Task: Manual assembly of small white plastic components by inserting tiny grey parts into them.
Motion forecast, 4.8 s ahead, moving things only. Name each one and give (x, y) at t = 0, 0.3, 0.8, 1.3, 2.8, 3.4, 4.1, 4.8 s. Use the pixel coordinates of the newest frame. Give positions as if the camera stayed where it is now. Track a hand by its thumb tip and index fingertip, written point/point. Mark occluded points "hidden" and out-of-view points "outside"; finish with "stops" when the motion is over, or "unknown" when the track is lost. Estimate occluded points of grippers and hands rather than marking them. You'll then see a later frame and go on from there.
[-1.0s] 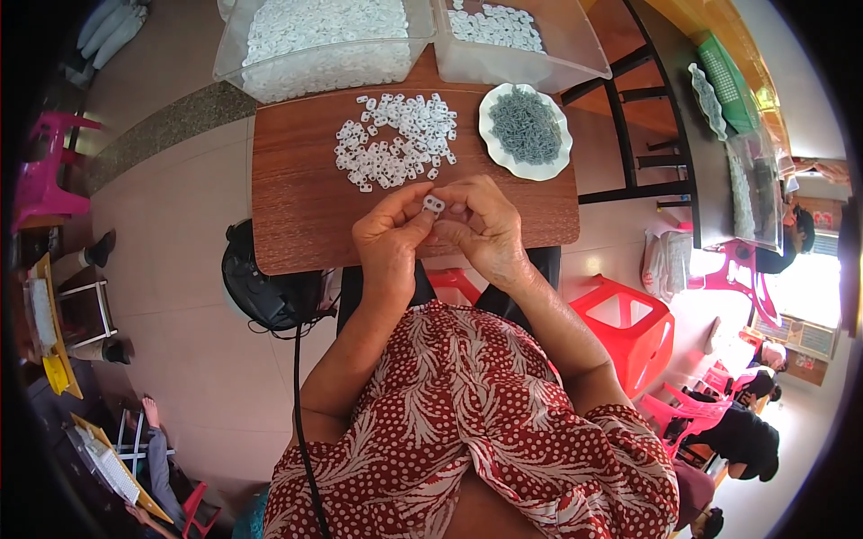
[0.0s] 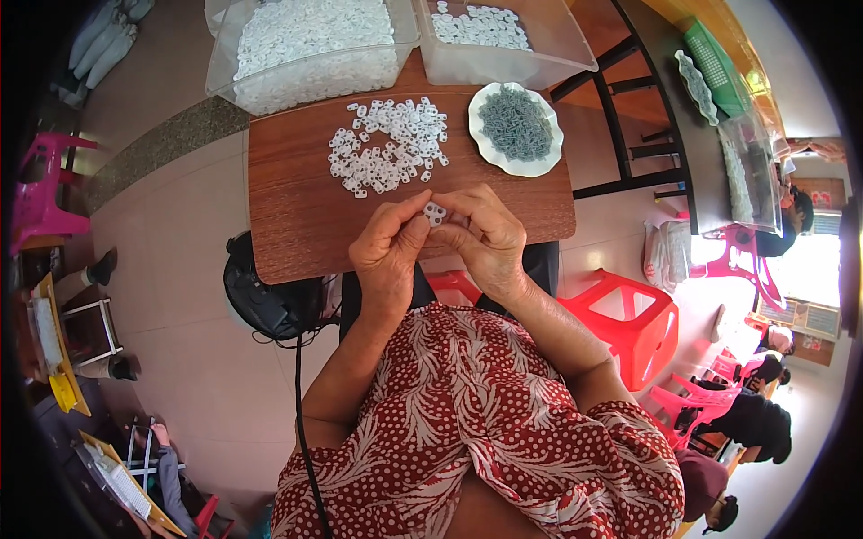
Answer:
left hand: (426, 219)/(425, 191) (426, 222)/(424, 197) (423, 225)/(427, 206) (427, 222)/(428, 196) (426, 226)/(428, 205) (422, 228)/(431, 212) stops

